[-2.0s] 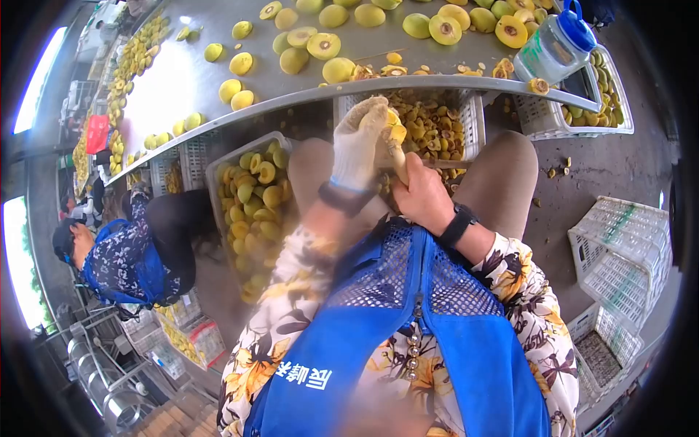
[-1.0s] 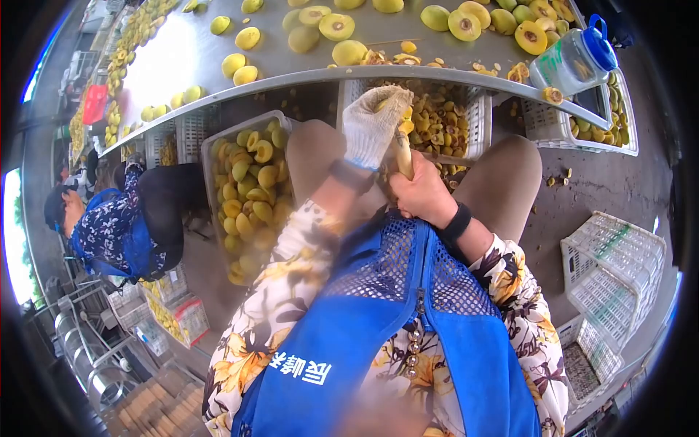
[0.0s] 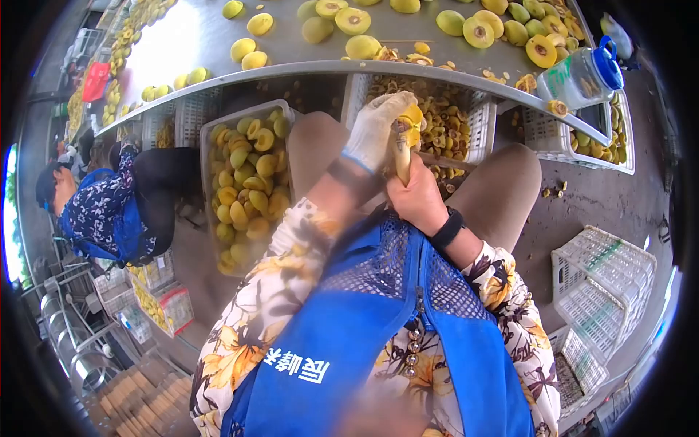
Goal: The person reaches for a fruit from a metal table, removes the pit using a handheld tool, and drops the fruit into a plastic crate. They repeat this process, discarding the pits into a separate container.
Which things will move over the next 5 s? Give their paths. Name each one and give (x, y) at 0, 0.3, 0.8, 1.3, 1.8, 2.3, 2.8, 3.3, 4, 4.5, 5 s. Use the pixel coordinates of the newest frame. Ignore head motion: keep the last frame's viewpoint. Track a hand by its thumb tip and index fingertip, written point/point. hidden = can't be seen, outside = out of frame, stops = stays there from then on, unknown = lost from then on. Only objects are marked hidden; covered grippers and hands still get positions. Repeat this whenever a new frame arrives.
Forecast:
wooden-handled pitting tool: (402, 155) (401, 155) (400, 138) (551, 166) (599, 163) (554, 186) (436, 111) (427, 125) (396, 146) (395, 159) (390, 165)
yellow peach half: (408, 120) (407, 122) (358, 121) (524, 167) hidden hidden hidden hidden hidden hidden hidden
yellow peach half: (363, 47) (363, 47) (363, 47) (363, 47) (363, 47) (355, 42) (400, 119) (399, 127) (387, 123) (399, 131) (404, 133)
left hand: (404, 96)/(416, 101) (403, 102)/(408, 104) (335, 107)/(359, 111) (443, 95)/(456, 101) (389, 47)/(369, 30) (371, 20)/(355, 19) (375, 75)/(415, 96) (366, 106)/(399, 118) (361, 114)/(374, 106) (383, 119)/(386, 110) (384, 113)/(390, 118)
right hand: (395, 174)/(398, 161) (387, 181)/(389, 176) (385, 157)/(401, 151) (531, 169)/(527, 166) (591, 150)/(588, 158) (538, 184)/(542, 177) (410, 132)/(422, 111) (400, 140)/(408, 131) (394, 167)/(409, 161) (391, 182)/(395, 173) (379, 190)/(383, 185)

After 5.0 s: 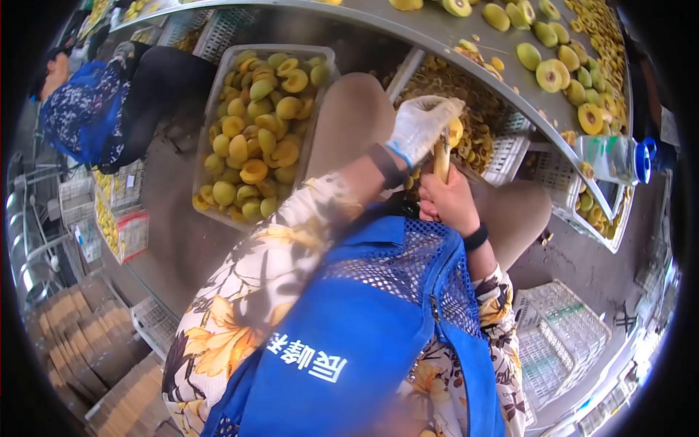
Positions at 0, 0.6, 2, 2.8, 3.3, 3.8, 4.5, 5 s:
wooden-handled pitting tool: (442, 156) (440, 156) (469, 123) (593, 229) (578, 255) (542, 129) (462, 137) (451, 147)
yellow peach half: (452, 131) (452, 133) (430, 103) hidden hidden hidden hidden hidden
yellow-green peach half: (457, 5) (457, 5) (457, 5) (457, 5) (465, 11) (528, 115) (465, 105) (456, 117)
left hand: (459, 105)/(458, 112) (460, 107)/(460, 117) (416, 76)/(416, 79) (453, 35)/(437, 23) (473, 25)/outside (516, 130)/(548, 88) (456, 73)/(467, 80) (477, 74)/(476, 115)
right hand: (423, 176)/(428, 173) (419, 176)/(425, 168) (444, 133)/(461, 135) (598, 223)/(590, 223) (569, 246)/(571, 243) (528, 132)/(524, 118) (448, 154)/(463, 156) (443, 169)/(456, 166)

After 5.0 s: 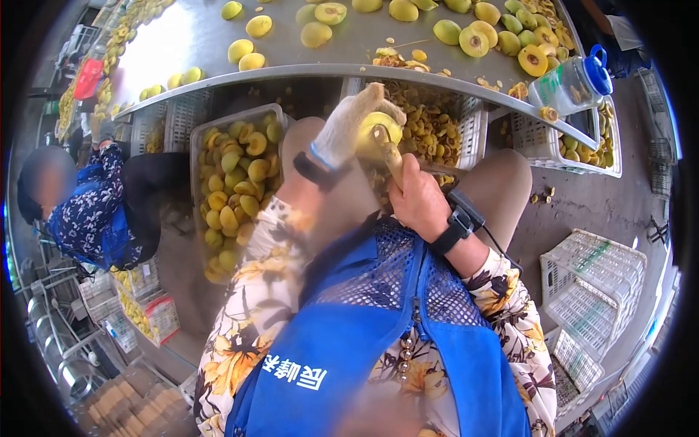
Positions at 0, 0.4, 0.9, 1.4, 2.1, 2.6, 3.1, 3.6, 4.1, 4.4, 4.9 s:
wooden-handled pitting tool: (392, 157) (430, 130) (434, 121) (418, 145) (405, 152) (408, 142) (421, 128) (411, 141) (407, 151) (400, 159) (428, 149)
yellow-green peach half: (379, 131) (396, 111) (393, 115) (408, 120) (402, 115) (393, 132) (401, 130) (406, 120) (398, 128) (400, 134) (419, 117)
left hand: (376, 85)/(398, 120) (375, 85)/(396, 83) (368, 91)/(393, 92) (394, 106)/(402, 94) (405, 107)/(400, 94) (392, 99)/(404, 106) (391, 104)/(403, 105) (395, 100)/(400, 92) (400, 106)/(407, 104) (394, 107)/(399, 109) (359, 83)/(410, 93)
right hand: (392, 180)/(404, 172) (406, 143)/(416, 132) (422, 137)/(434, 126) (412, 171)/(424, 163) (395, 169)/(400, 155) (421, 161)/(426, 147) (410, 143)/(425, 119) (408, 170)/(419, 160) (409, 175)/(417, 167) (394, 179)/(396, 173) (415, 173)/(412, 164)

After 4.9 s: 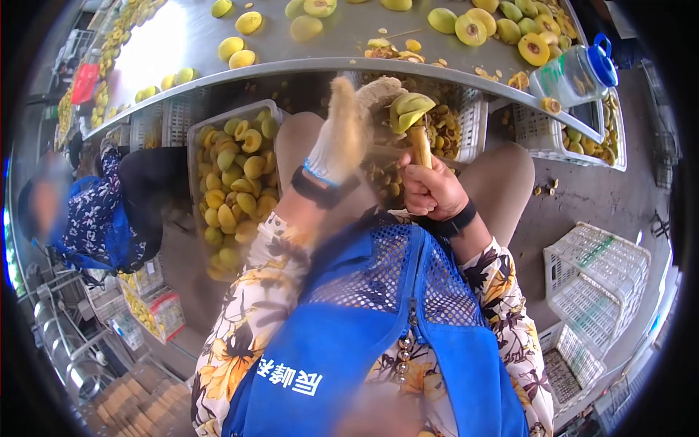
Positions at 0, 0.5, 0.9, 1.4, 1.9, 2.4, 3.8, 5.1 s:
wooden-handled pitting tool: (421, 144) (399, 156) (387, 156) (393, 159) (397, 160) (393, 161) (398, 115) (579, 183)
yellow-green peach half: (411, 110) (396, 125) (384, 128) (395, 125) (396, 129) (393, 130) (352, 107) hidden
left hand: (341, 78)/(399, 86) (384, 81)/(402, 101) (362, 94)/(382, 100) (380, 92)/(393, 99) (382, 89)/(399, 95) (375, 89)/(390, 101) (324, 83)/(351, 91) (320, 24)/(291, 11)
right hand: (406, 170)/(404, 160) (395, 177)/(400, 167) (380, 181)/(379, 170) (384, 178)/(385, 171) (382, 180)/(382, 171) (380, 181)/(380, 171) (381, 135)/(387, 135) (571, 175)/(568, 177)

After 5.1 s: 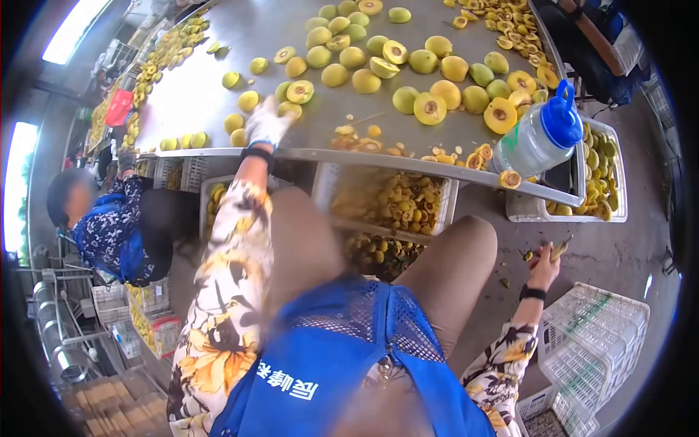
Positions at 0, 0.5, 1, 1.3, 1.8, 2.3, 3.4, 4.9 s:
wooden-handled pitting tool: (558, 251) (414, 215) (350, 209) (345, 220) (368, 198) (339, 214) (329, 232) (556, 233)
yellow peach half: (289, 110) (319, 146) (346, 182) (339, 193) (344, 202) (331, 189) (345, 207) hidden
left hand: (294, 115)/(272, 101) (289, 126)/(321, 130) (315, 169)/(336, 166) (315, 174)/(336, 173) (302, 160)/(346, 174) (301, 175)/(323, 173) (327, 183)/(344, 192) (244, 125)/(231, 119)
right hand: (548, 243)/(546, 246) (401, 231)/(419, 222) (343, 226)/(357, 226) (342, 243)/(353, 234) (345, 203)/(357, 196) (331, 231)/(348, 228) (318, 257)/(321, 251) (551, 227)/(547, 227)

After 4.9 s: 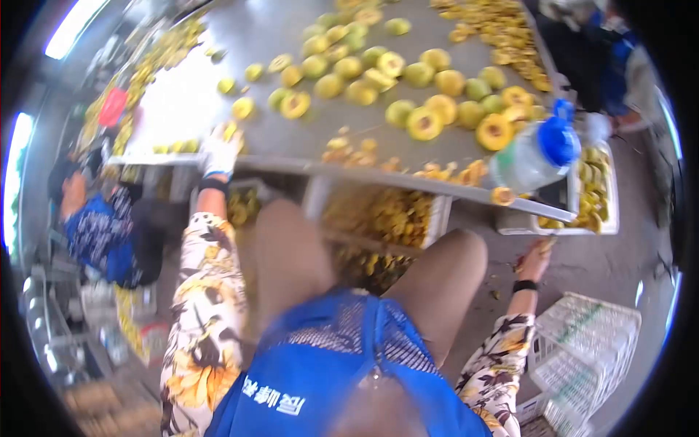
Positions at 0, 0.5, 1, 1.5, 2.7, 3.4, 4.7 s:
wooden-handled pitting tool: (546, 246) (497, 300) (407, 238) (367, 227) (354, 232) (348, 238) (469, 252)
yellow peach half: (232, 135) (248, 136) (352, 233) (335, 212) (338, 210) (335, 212) (435, 255)
left hand: (238, 134)/(224, 126) (253, 118)/(251, 114) (335, 189)/(366, 197) (313, 188)/(341, 192) (322, 176)/(343, 190) (316, 191)/(336, 190) (366, 214)/(404, 215)
right hand: (542, 240)/(537, 240) (481, 304)/(494, 303) (345, 250)/(364, 212) (349, 240)/(375, 226) (353, 258)/(364, 252) (341, 259)/(350, 252) (446, 262)/(446, 255)

